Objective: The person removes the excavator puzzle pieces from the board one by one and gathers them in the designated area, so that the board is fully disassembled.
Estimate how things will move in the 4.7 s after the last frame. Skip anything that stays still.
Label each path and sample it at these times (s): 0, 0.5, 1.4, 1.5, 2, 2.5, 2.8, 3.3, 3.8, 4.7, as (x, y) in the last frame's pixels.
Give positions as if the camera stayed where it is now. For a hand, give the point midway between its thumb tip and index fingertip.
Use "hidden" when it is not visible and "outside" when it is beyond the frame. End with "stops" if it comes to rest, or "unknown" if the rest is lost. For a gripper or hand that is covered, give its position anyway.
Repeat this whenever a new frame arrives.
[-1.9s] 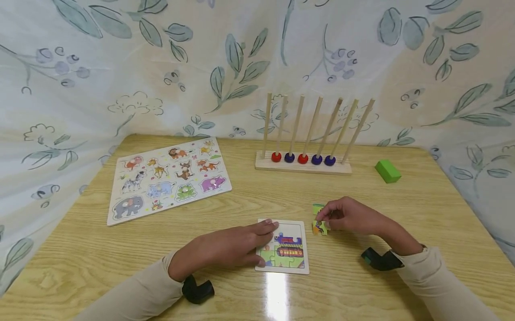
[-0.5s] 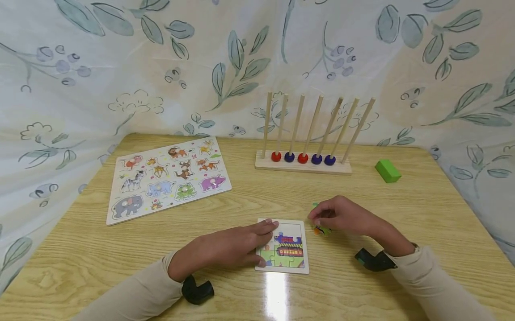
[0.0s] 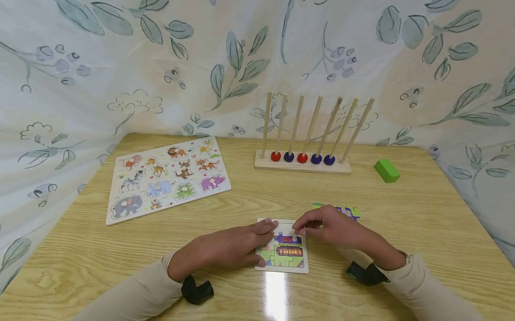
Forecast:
jigsaw piece with blue cab and track end: (282, 244) (282, 244) (282, 244) (282, 244) (282, 244) (281, 242) (281, 242) (282, 244) (287, 238) (312, 226)
right hand: (300, 231) (291, 236) (288, 236) (288, 236) (288, 234) (282, 234) (282, 234) (283, 241) (287, 232) (313, 219)

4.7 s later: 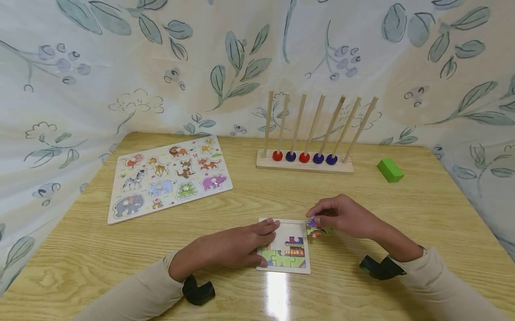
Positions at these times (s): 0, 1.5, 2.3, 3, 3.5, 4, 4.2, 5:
jigsaw piece with blue cab and track end: (313, 227) (342, 229) stops
right hand: (314, 220) (342, 222) (325, 222) (303, 230) (298, 232) (297, 232) (296, 233) (294, 236)

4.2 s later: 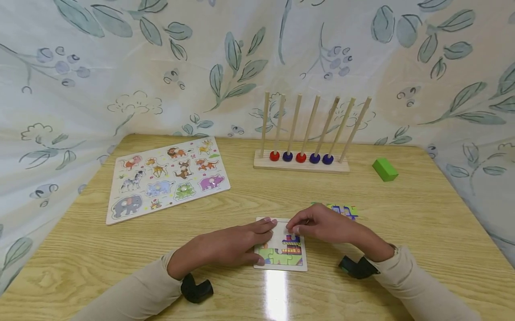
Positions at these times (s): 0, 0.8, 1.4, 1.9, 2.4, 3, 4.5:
jigsaw piece with blue and red excavator body: (292, 241) (292, 241) (291, 241) (293, 240) (305, 237) (319, 235) (357, 229)
right hand: (292, 231) (291, 235) (290, 241) (292, 239) (305, 235) (319, 232) (356, 224)

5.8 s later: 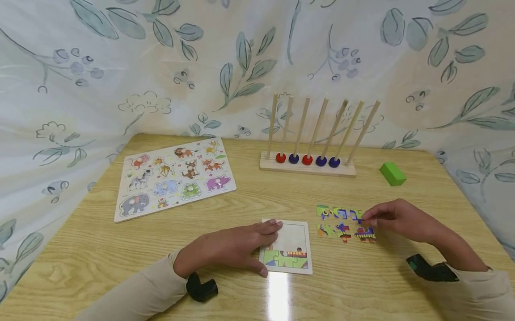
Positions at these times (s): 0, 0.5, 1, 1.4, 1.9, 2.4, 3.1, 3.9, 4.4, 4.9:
green jigsaw piece with blue corner: (270, 258) (270, 258) (270, 258) (270, 258) (270, 258) (270, 258) (270, 258) (271, 256) (277, 252) (294, 248)
right hand: (370, 222) (358, 216) (323, 229) (304, 240) (282, 243) (276, 245) (276, 246) (273, 253) (279, 246) (296, 241)

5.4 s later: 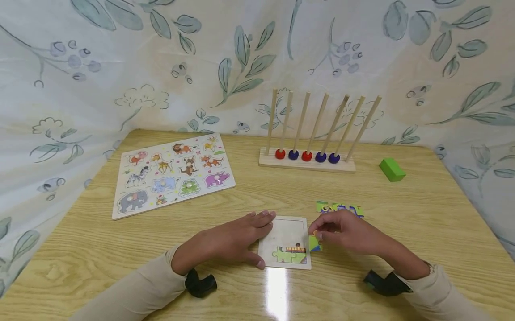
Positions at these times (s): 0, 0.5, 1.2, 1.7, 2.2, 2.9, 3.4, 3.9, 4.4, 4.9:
green jigsaw piece with blue corner: (315, 243) (328, 244) (326, 246) stops
right hand: (315, 236) (330, 237) (328, 240) (329, 238) (317, 235) (299, 243) (293, 248) (293, 250) (291, 250) (286, 253)

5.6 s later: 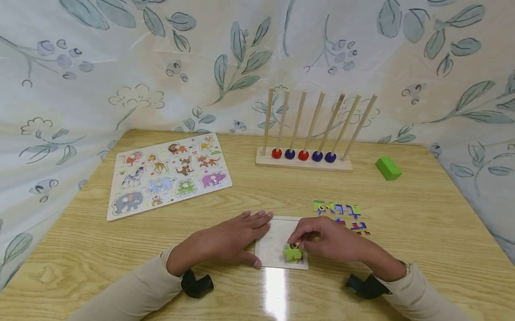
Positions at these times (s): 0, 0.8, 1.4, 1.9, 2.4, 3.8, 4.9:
green jigsaw piece with two side tabs: (292, 252) (325, 246) (345, 248) (346, 251) (346, 252) hidden hidden
right hand: (295, 247) (329, 241) (348, 242) (349, 245) (341, 241) (302, 244) (296, 243)

